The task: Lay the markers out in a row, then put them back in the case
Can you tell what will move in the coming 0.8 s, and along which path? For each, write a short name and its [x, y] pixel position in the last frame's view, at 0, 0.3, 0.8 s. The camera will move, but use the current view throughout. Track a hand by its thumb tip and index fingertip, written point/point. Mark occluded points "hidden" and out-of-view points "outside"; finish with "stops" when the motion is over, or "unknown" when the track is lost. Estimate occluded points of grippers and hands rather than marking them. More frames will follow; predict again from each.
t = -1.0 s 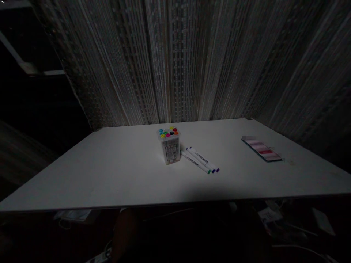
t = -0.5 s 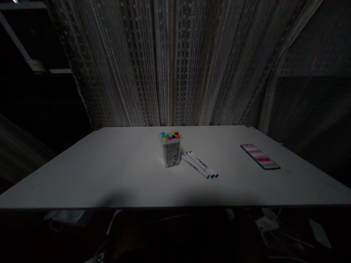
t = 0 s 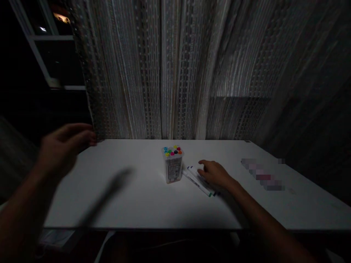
right hand: [199, 169]/[198, 162] [190, 164]/[190, 160] [189, 163]/[191, 161]

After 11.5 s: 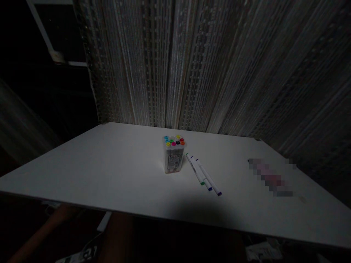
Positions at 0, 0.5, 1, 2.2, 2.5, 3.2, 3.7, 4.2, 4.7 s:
white marker with purple caps: [208, 177] [208, 177] [208, 177] [206, 176] [206, 178] [203, 177] stops

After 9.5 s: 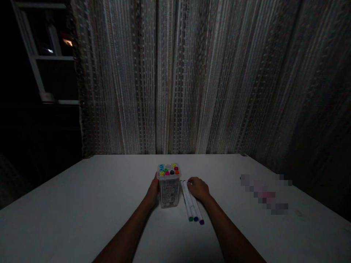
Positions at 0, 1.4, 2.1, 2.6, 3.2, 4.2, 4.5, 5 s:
white marker with purple caps: [196, 204] [202, 177] [169, 168] [169, 169] stops
right hand: [189, 182]/[188, 181] [200, 158]/[200, 160] [168, 158]/[167, 156] [165, 167]/[163, 169] [174, 167]/[171, 169] [170, 169]/[169, 169] [169, 169]/[169, 170] [170, 168]/[163, 165]

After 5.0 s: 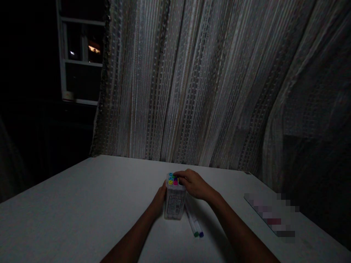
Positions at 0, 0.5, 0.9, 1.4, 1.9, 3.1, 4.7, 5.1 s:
right hand: [179, 178]/[172, 174] [183, 174]/[176, 172] [176, 188]/[175, 184] [182, 197]/[178, 187] [181, 197]/[178, 185] [182, 195]/[178, 177] [189, 200]/[190, 197] [186, 201]/[189, 199]

